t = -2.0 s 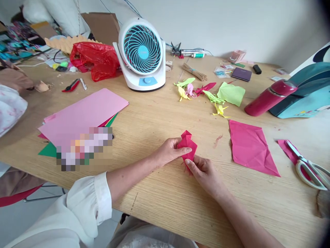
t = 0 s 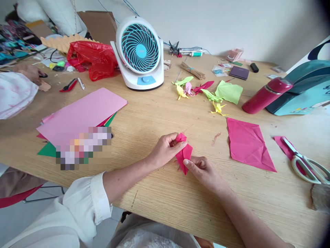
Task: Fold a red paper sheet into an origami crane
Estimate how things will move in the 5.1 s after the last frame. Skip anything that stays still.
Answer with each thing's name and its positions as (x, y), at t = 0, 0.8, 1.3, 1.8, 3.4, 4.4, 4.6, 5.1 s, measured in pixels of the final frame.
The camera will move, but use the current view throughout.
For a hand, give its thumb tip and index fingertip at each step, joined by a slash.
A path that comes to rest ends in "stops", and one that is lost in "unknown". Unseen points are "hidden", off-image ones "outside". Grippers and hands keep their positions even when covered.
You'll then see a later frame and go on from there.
partly folded red origami paper: (184, 153) (181, 148) (186, 143) (189, 139) (195, 148) (192, 148) stops
left hand: (188, 144)/(180, 149) (185, 137)/(179, 144) (189, 142)/(184, 145) (193, 151)/(185, 156) (196, 163)/(194, 166) (193, 154)/(192, 153) (193, 155)/(193, 151) (191, 157)/(190, 153)

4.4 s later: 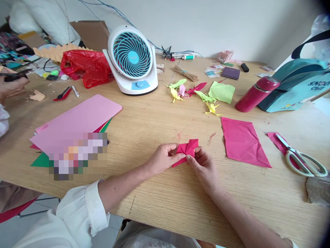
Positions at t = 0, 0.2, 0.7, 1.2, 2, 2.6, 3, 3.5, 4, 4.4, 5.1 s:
partly folded red origami paper: (187, 149) (186, 150) (188, 151) (185, 155) (183, 166) (182, 164) (182, 164) (182, 162) stops
left hand: (188, 156)/(188, 155) (189, 157)/(189, 153) (187, 159)/(187, 154) (181, 151)/(179, 157) (179, 163)/(180, 165) (179, 164)/(180, 164) (180, 166)/(181, 168) (179, 171)/(183, 169) (179, 173)/(185, 168) stops
right hand: (187, 155)/(191, 154) (188, 154)/(190, 152) (190, 151)/(192, 152) (188, 154)/(189, 149) (189, 162)/(185, 162) (189, 163)/(187, 166) (191, 166)/(186, 169) (200, 173)/(188, 170) (202, 170)/(194, 168) stops

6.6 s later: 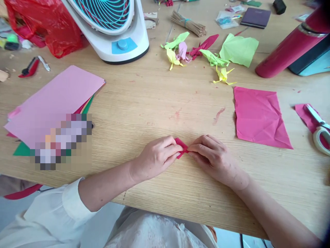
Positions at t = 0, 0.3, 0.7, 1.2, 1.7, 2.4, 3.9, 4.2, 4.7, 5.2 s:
left hand: (179, 152)/(182, 154) (179, 151)/(181, 153) (182, 151)/(182, 151) (182, 149)/(181, 151) (182, 148)/(179, 152) (181, 147)/(177, 152) (182, 148)/(178, 151) (181, 148)/(178, 150) (181, 148)/(178, 150) (183, 148)/(180, 145)
right hand: (193, 153)/(186, 152) (194, 153)/(187, 152) (192, 152)/(189, 153) (191, 149)/(190, 151) (191, 149)/(192, 152) (191, 148)/(192, 151) (192, 150)/(192, 150) (192, 149)/(192, 151) (192, 158)/(184, 147) (190, 165)/(185, 148)

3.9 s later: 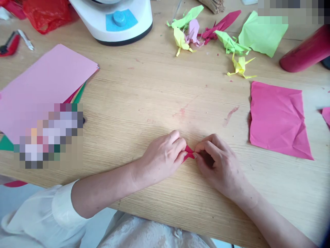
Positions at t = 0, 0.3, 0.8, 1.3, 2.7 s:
left hand: (186, 152)/(181, 154) (185, 151)/(181, 153) (185, 150)/(181, 152) (187, 152)/(183, 147) (176, 151)/(185, 150)
right hand: (198, 154)/(197, 155) (197, 153)/(197, 155) (197, 163)/(189, 150) (194, 171)/(189, 153) (197, 167)/(194, 151)

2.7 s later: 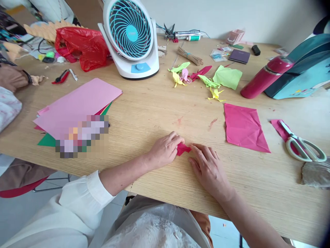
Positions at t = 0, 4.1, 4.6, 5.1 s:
partly folded red origami paper: (183, 149) (171, 157) (172, 160) (172, 157)
left hand: (175, 147)/(182, 147) (180, 160)/(180, 147) (180, 160)/(180, 149) (175, 154)/(178, 150)

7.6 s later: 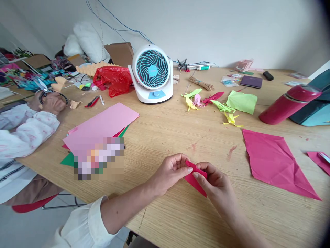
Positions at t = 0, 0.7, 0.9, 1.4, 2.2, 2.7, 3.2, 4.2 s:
partly folded red origami paper: (196, 178) (196, 175) (196, 175) (197, 174) (196, 175) (199, 180) (202, 181) (197, 179)
left hand: (197, 170)/(191, 168) (199, 172)/(190, 172) (199, 172)/(190, 172) (198, 172)/(190, 171) (196, 173)/(191, 175) (195, 173)/(191, 175) (191, 179)/(190, 179) (189, 181)/(189, 185)
right hand: (194, 171)/(193, 171) (194, 175)/(194, 176) (192, 175)/(193, 179) (194, 178)/(195, 176) (195, 177)/(194, 179) (199, 179)/(201, 188) (204, 181)/(201, 173) (202, 180)/(199, 185)

